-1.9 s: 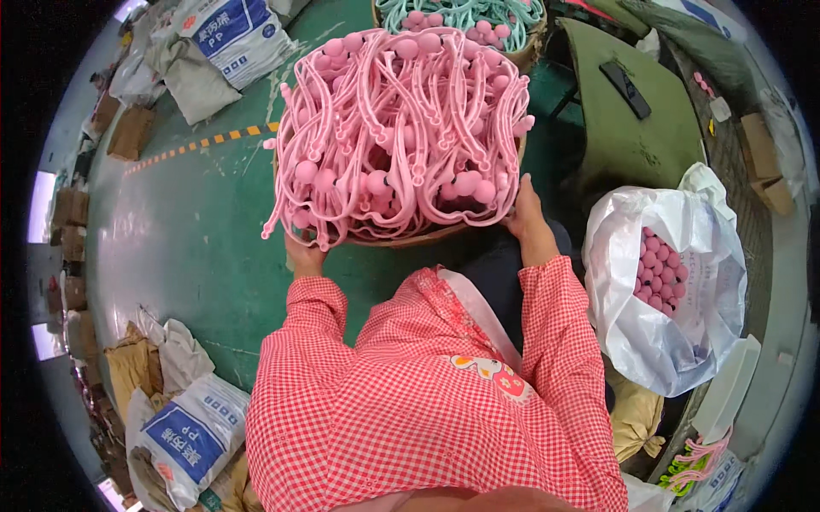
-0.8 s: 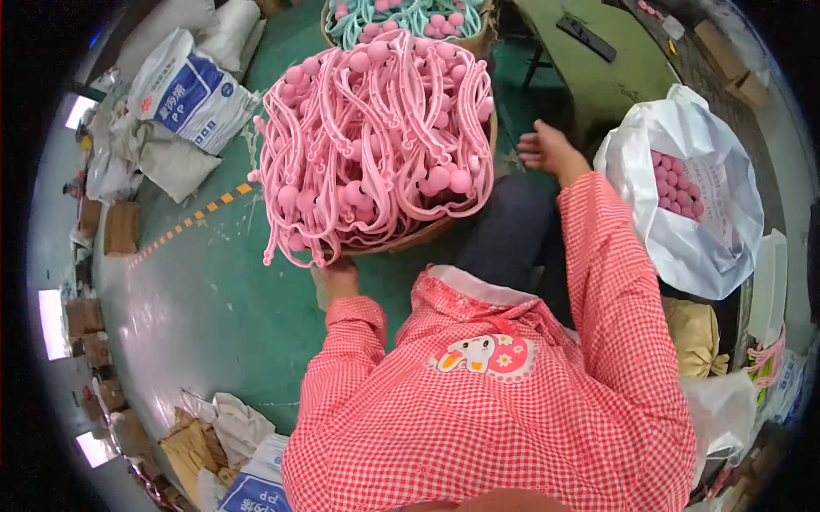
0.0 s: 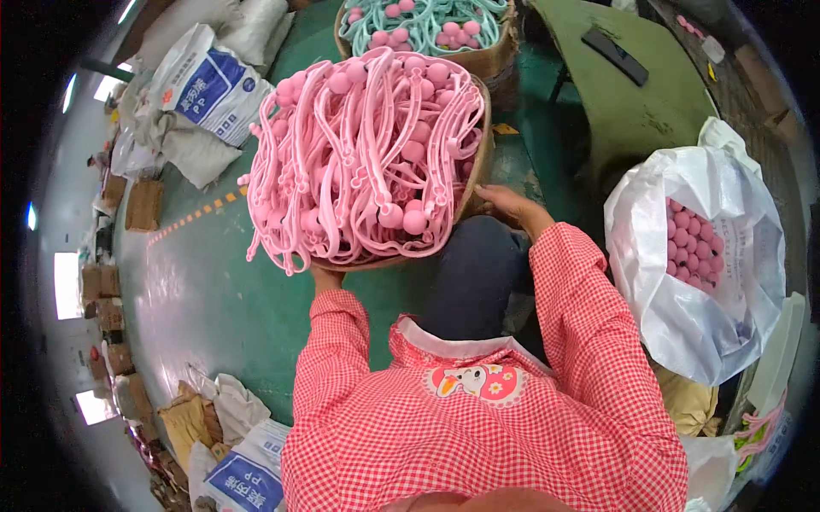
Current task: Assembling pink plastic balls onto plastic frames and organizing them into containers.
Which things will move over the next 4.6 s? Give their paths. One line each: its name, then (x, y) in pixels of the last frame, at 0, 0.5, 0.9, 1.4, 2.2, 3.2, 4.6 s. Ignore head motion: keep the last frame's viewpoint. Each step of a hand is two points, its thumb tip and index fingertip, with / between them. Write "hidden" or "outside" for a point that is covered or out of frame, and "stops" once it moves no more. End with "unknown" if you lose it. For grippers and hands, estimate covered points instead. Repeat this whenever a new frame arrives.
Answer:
right hand: (472, 185)/(467, 191) (458, 193)/(459, 200) (453, 200)/(461, 197) (455, 183)/(461, 188) (417, 204)/(418, 214) (445, 159)/(451, 173) (428, 168)/(424, 172)

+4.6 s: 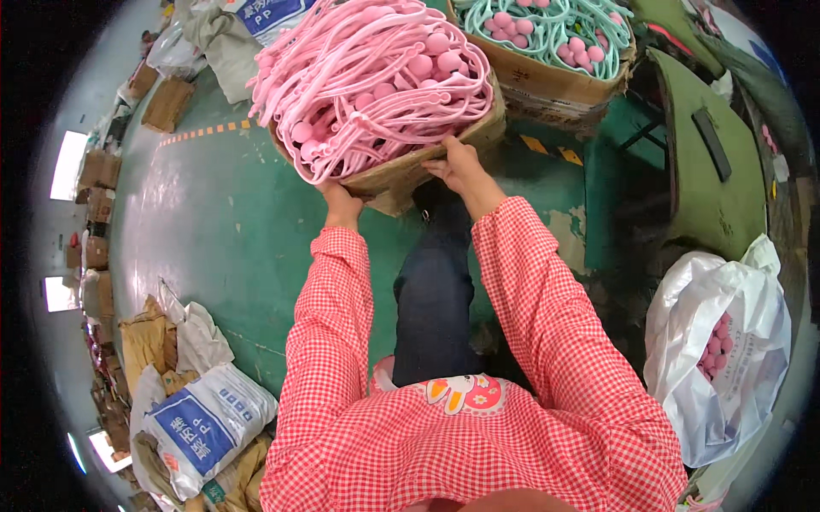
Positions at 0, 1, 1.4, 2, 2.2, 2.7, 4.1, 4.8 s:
cardboard box of pink frames: (379, 100) (331, 119) (344, 56) (321, 46) stops
white sack with blue print: (717, 353) (717, 353) (717, 353) (717, 353) (717, 353) (717, 353) (711, 321) (692, 293)
left hand: (318, 166)/(333, 155) (302, 170)/(324, 157) (263, 152)/(274, 150) (291, 256)/(308, 251) (325, 312)/(341, 310) (318, 340)/(325, 336) (757, 233)/(749, 233) (680, 184)/(670, 189)
right hand: (440, 135)/(436, 141) (452, 145)/(473, 148) (398, 140)/(425, 134) (420, 160)/(440, 151) (444, 167)/(462, 159) (563, 265)/(592, 231) (774, 416)/(759, 412) unknown

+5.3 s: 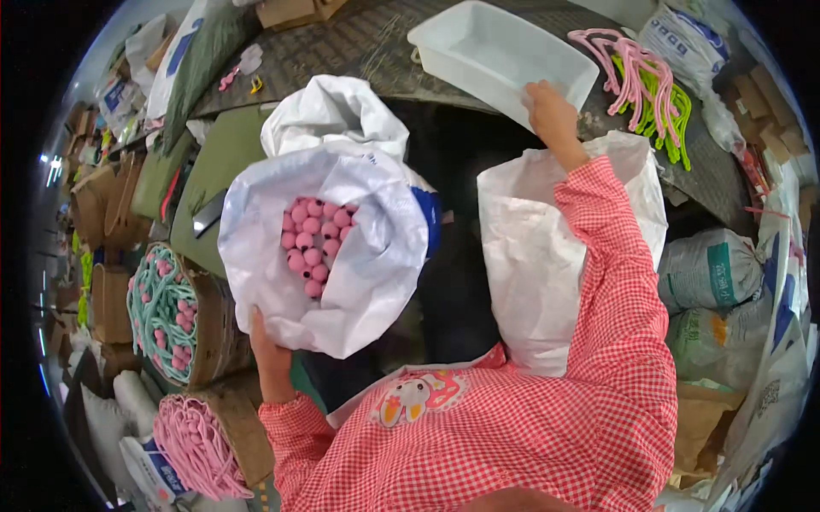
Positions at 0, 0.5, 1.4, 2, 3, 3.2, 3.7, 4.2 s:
white sack with blue print: (325, 248) (299, 217) (211, 437) (217, 394) (467, 235) (433, 228) (355, 216) (315, 231)
white plastic tub: (502, 64) (501, 79) (361, 228) hidden (221, 354) stops
left hand: (253, 309)/(266, 293) (213, 278)/(188, 254) unknown
right hand: (529, 101)/(528, 93) (548, 53)/(546, 57) (402, 279)/(390, 272) (434, 385)/(392, 343) (796, 202)/(786, 161) (776, 130)/(740, 109) unknown

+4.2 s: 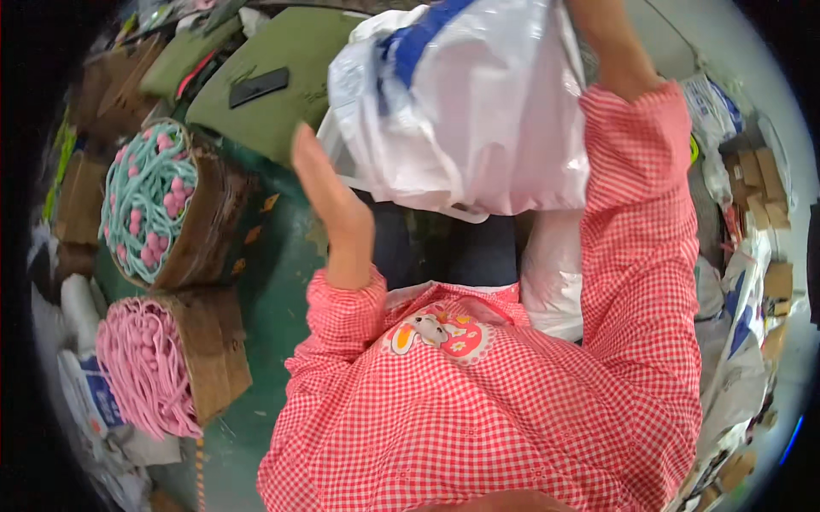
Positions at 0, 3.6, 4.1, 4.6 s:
white sack with blue print: (464, 109) hidden (426, 90) (124, 212)
left hand: (326, 151)/(305, 129) (392, 163)/(415, 156) (402, 140)/(391, 125) (70, 375)/(72, 397)

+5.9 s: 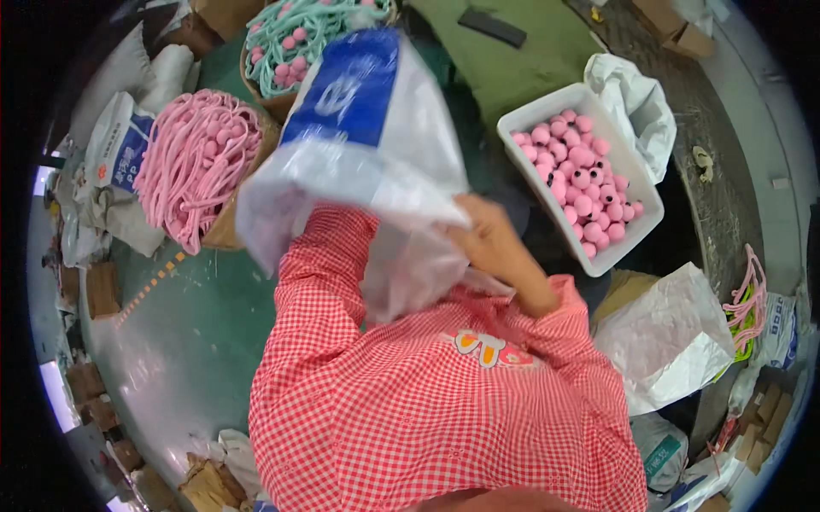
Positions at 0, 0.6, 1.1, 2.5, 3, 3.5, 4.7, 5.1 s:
white sack with blue print: (365, 173) (389, 192) (409, 197) (400, 138) (402, 115) (388, 113) (437, 120) (437, 120)
white woven sack of pink frames: (664, 338) (664, 338) (664, 338) (664, 338) (664, 338) (664, 338) (670, 358) (667, 372)
left hand: (414, 148)/(407, 128) (385, 183)/(386, 168) (361, 119)/(357, 105) (377, 136)/(364, 126) (370, 124)/(370, 118) (360, 117)/(351, 114) (657, 357)/(691, 353) (636, 352)/(632, 353)
right hand: (441, 231)/(436, 211) (465, 166)/(464, 150) (477, 164)/(473, 153) (461, 228)/(466, 204) (453, 295)/(455, 289) (448, 301)/(442, 295) (665, 364)/(660, 370) (658, 381)/(658, 380)

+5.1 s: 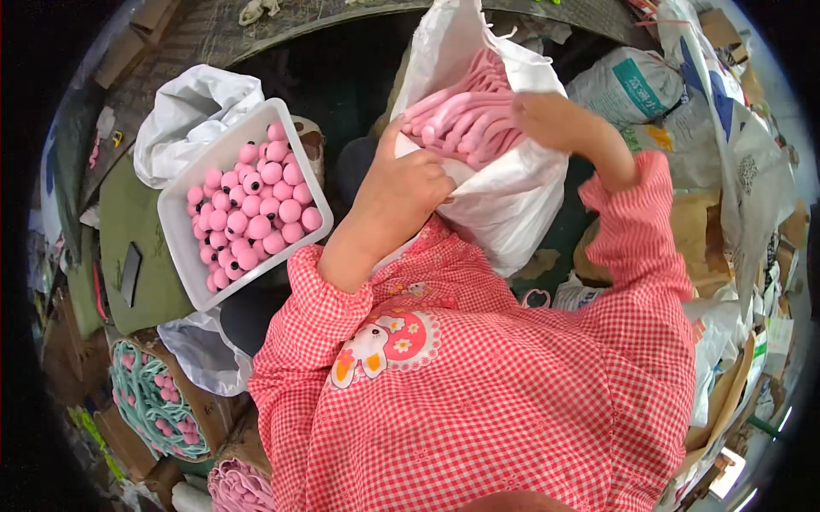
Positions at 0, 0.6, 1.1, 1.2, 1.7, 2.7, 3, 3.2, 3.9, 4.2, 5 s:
white plastic tub: (246, 205) (246, 205) (246, 205) (246, 205) (246, 205) (267, 174) (250, 182) stops
white woven sack of pink frames: (487, 141) (420, 118) stops
pink plastic frame: hidden (496, 15) outside (260, 22) (113, 320) (215, 347) (225, 333) (224, 313) (211, 288) (212, 297) (199, 290)
pink plastic ball: hidden hidden hidden hidden hidden hidden hidden (226, 196) (199, 262) (203, 273) (221, 279)
left hand: (441, 189)/(442, 193) (419, 209)/(367, 163) (408, 219)/(382, 177) (393, 210)/(360, 164) (108, 414)/(102, 395) (181, 384)/(186, 376) (188, 361)/(196, 353) (185, 339)/(194, 330) (195, 279)/(188, 268) (199, 287)/(193, 276) (228, 282)/(211, 284)
right hand: (519, 124)/(519, 120) (524, 49)/(523, 45) outside outside (257, 210)/(259, 188) (317, 114)/(321, 107) (262, 134)/(261, 115) (231, 198)/(218, 182) (215, 272)/(192, 245) (213, 262)/(204, 248) (248, 292)/(217, 275)

